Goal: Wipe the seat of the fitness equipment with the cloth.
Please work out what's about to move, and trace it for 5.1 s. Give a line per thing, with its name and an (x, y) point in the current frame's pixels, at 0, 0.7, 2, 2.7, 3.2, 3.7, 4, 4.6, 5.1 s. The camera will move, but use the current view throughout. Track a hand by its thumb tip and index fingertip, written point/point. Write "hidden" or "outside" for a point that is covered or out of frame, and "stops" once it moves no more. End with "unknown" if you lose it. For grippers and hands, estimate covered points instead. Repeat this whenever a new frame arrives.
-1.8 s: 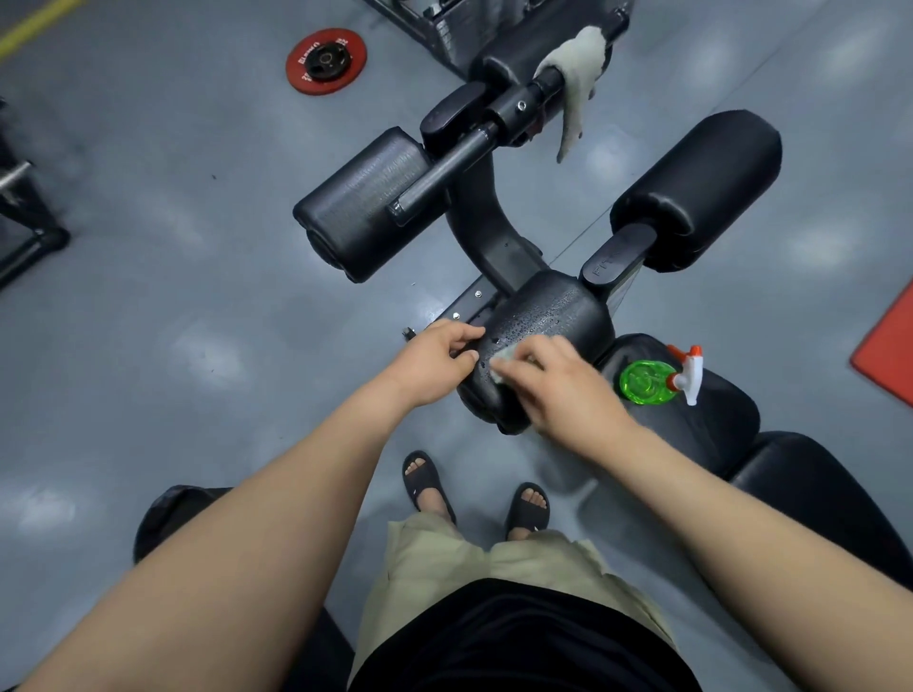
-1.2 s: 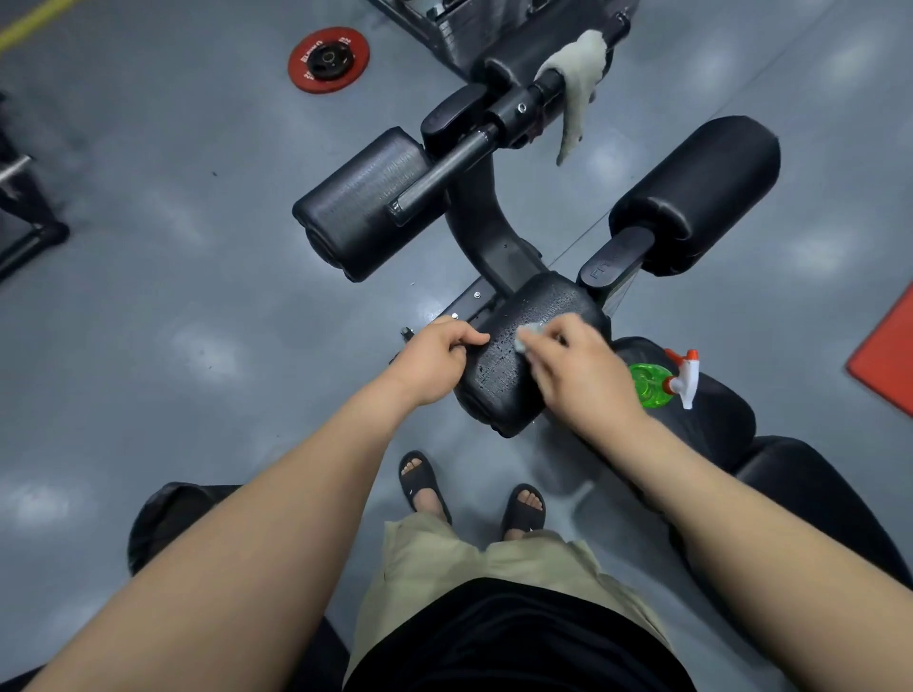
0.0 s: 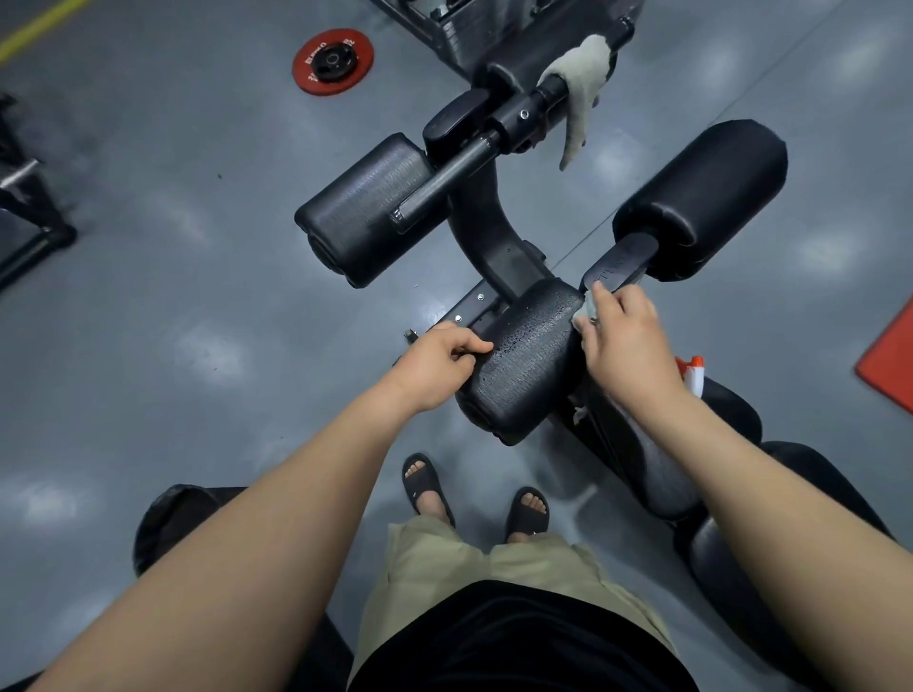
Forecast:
light green cloth: (585, 310) (564, 299) (520, 341) (545, 362) (553, 341) (554, 337) (506, 371) (488, 391) (485, 404)
black padded roller: (526, 360) (524, 359) (532, 358) (527, 360) (525, 362) (524, 363) (538, 351) stops
left hand: (467, 357)/(489, 351) (481, 366)/(501, 348) (489, 371)/(495, 344) (487, 373)/(493, 345) (489, 372)/(494, 344) (487, 372)/(493, 345) (455, 361)/(487, 346) (455, 370)/(495, 348) (459, 368)/(480, 340)
right hand: (587, 319)/(606, 285) (577, 319)/(573, 288) (555, 400)/(520, 348) (531, 351)/(555, 333) (567, 343)/(588, 340) (564, 346)/(559, 327) (526, 407)/(514, 365) (516, 412)/(481, 378) (487, 412)/(493, 389)

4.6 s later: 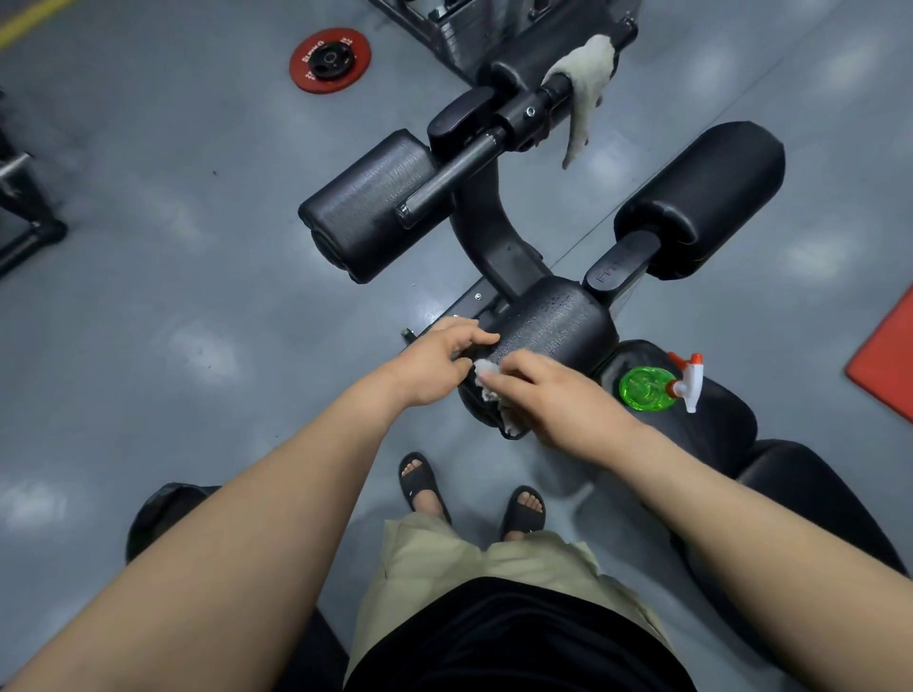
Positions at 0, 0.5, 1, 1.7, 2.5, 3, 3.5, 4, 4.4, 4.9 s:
light green cloth: (492, 385) (490, 398) (514, 393) (546, 352) (522, 366) (558, 350) (579, 303) (554, 329) (528, 350) (499, 376)
black padded roller: (542, 342) (545, 342) (538, 347) (531, 357) (539, 353) (532, 358) (533, 358) (528, 357) (530, 358) (540, 343)
left hand: (459, 365)/(500, 343) (463, 363)/(484, 335) (470, 369)/(486, 341) (472, 371)/(488, 344) (477, 372)/(492, 346) (492, 386)/(503, 345) (493, 390)/(488, 340) (493, 385)/(489, 341) (485, 362)/(490, 344) (473, 362)/(487, 342)
right hand: (520, 406)/(486, 372) (492, 406)/(498, 383) (512, 375)/(540, 369) (541, 355)/(551, 337) (527, 387)/(530, 358) (570, 359)/(567, 335) (588, 310)/(586, 295) (562, 336)/(563, 311) (538, 362)/(536, 336) (507, 395)/(501, 365)

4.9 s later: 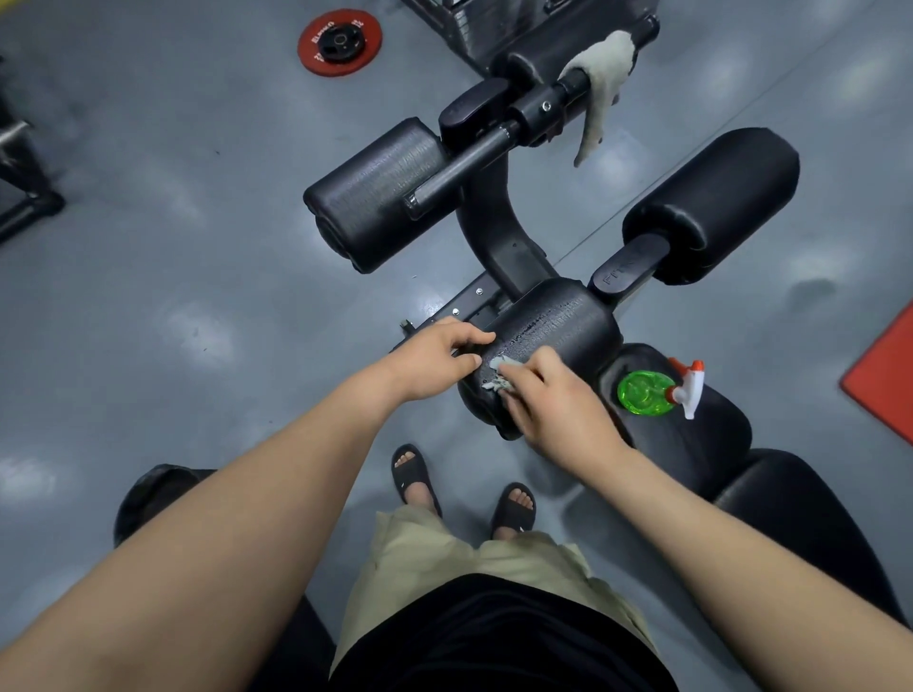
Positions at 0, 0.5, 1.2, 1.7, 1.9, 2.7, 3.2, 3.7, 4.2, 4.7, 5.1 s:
light green cloth: (501, 374) (482, 392) (535, 355) (529, 357) (487, 393) (555, 330) (582, 316) (586, 319) (564, 327) (577, 309) (533, 354)
black padded roller: (544, 342) (544, 344) (534, 358) (534, 357) (546, 346) (531, 359) stops
left hand: (475, 359)/(490, 339) (475, 358)/(492, 340) (474, 361)/(493, 340) (463, 346)/(480, 344) (462, 348)/(480, 344) (488, 346)/(484, 354) (492, 356)/(489, 355) (495, 360)/(493, 328) (500, 364)/(495, 333) (505, 367)/(497, 335) (482, 349)/(495, 339)
right hand: (508, 393)/(503, 363) (493, 404)/(487, 379) (543, 364)/(545, 342) (536, 368)/(536, 345) (499, 404)/(490, 379) (560, 339)/(563, 323) (597, 325)/(593, 302) (593, 325)/(595, 303) (576, 338)/(574, 315) (585, 311)/(585, 294) (544, 363)/(539, 341)

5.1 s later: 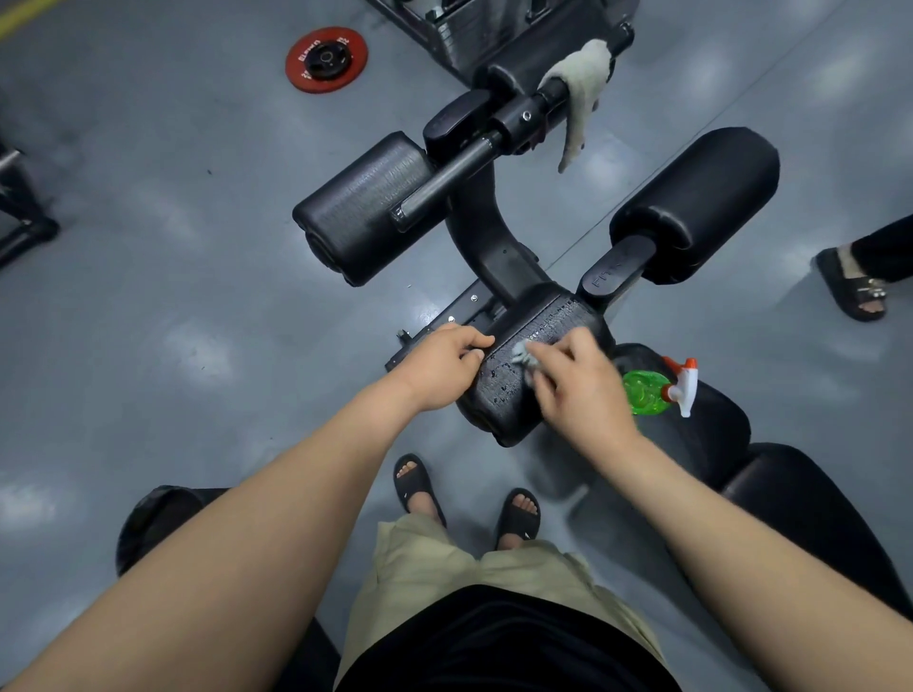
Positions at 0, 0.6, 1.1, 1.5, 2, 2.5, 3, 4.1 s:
light green cloth: (525, 358) (480, 402) (483, 381) (481, 382) (580, 321) (535, 329) (522, 333) (548, 304)
black padded roller: (526, 362) (538, 352) (540, 345) (539, 346) (525, 363) (524, 364) (520, 363) (520, 375)
left hand: (475, 355)/(488, 345) (469, 359)/(490, 345) (444, 358)/(480, 352) (440, 360)/(482, 351) (477, 372)/(497, 359) (491, 387)/(488, 345) (479, 382)/(473, 341) (496, 322)/(491, 305)
right hand: (536, 367)/(531, 345) (494, 413)/(485, 387) (498, 386)/(498, 379) (496, 390)/(497, 385) (587, 327)/(587, 308) (547, 338)/(547, 332) (534, 341)/(543, 345) (549, 286)/(540, 275)

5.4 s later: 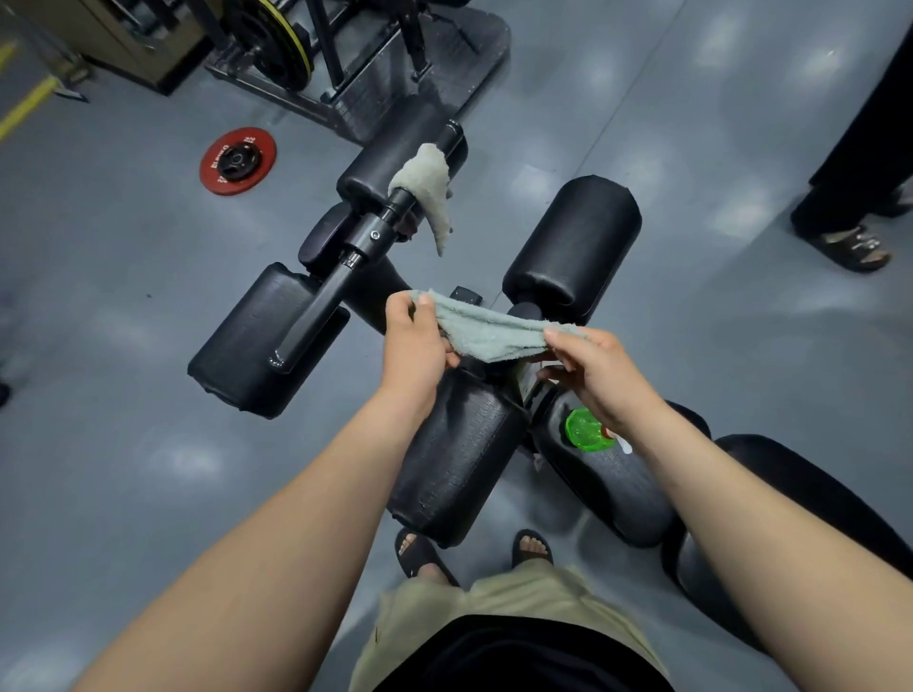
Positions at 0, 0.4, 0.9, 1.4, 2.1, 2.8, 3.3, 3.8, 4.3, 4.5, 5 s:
light green cloth: (492, 331) (518, 340) (507, 343) stops
off-white towel: (425, 183) (425, 183) (425, 183) (417, 189) (451, 335) (503, 409) (490, 410) (485, 401) (474, 426) (460, 448) (477, 423)
black padded roller: (456, 461) (456, 461) (456, 461) (456, 461) (456, 461) (455, 448) stops
left hand: (420, 297)/(433, 305) (461, 330)/(453, 312) (356, 283)/(363, 292) (357, 336)/(307, 286) (362, 333)/(309, 278) (385, 453)/(388, 435) (395, 475)/(404, 448) stops
right hand: (544, 336)/(543, 358) (566, 342)/(583, 372) (486, 266)/(478, 258) (427, 187)/(413, 168) (428, 299)/(443, 308) (490, 402)/(491, 400) (494, 434)/(491, 407) (498, 424)/(493, 412) (480, 452)/(476, 439) (470, 470)/(464, 451) (487, 446)/(486, 434)

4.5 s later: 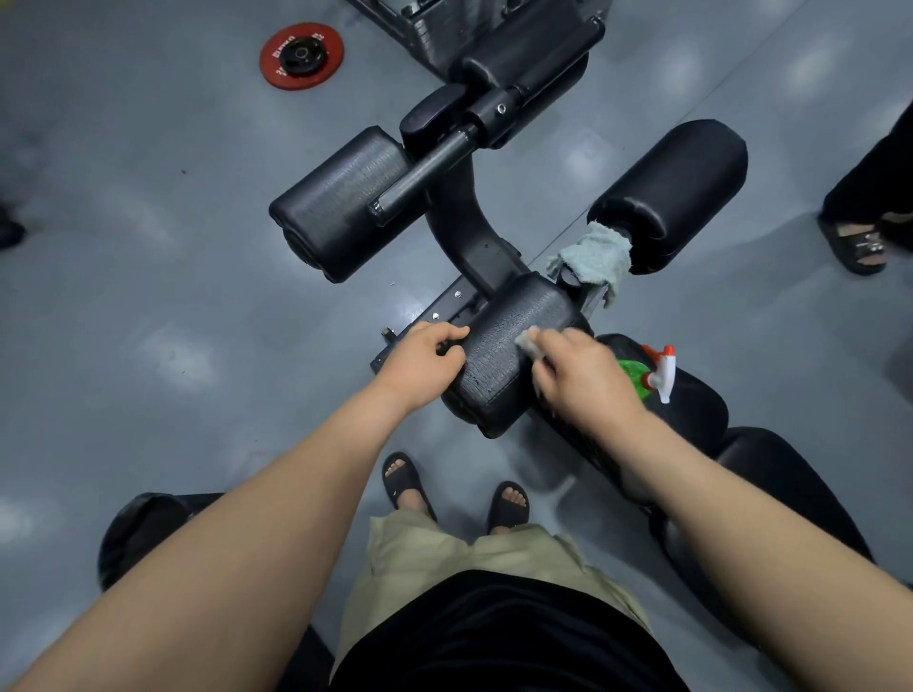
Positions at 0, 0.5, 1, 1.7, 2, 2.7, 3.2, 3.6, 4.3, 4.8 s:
off-white towel: (528, 344) (547, 327) (549, 330) (487, 391) (469, 396) (467, 385) (482, 352) (548, 295) (524, 322) (545, 299)
left hand: (458, 352)/(469, 337) (460, 351)/(467, 337) (455, 350)/(465, 334) (455, 350)/(465, 336) (454, 350)/(464, 337) (428, 364)/(470, 342) (424, 365)/(468, 343) (432, 359)/(476, 339) (431, 351)/(470, 343) (435, 350)/(471, 342)
right hand: (541, 360)/(535, 343) (559, 344)/(559, 334) (561, 345)/(562, 340) (500, 410)/(491, 385) (486, 419)/(474, 395) (485, 403)/(477, 390) (493, 372)/(489, 366) (562, 313)/(558, 307) (530, 346)/(531, 333) (553, 314)/(549, 291)

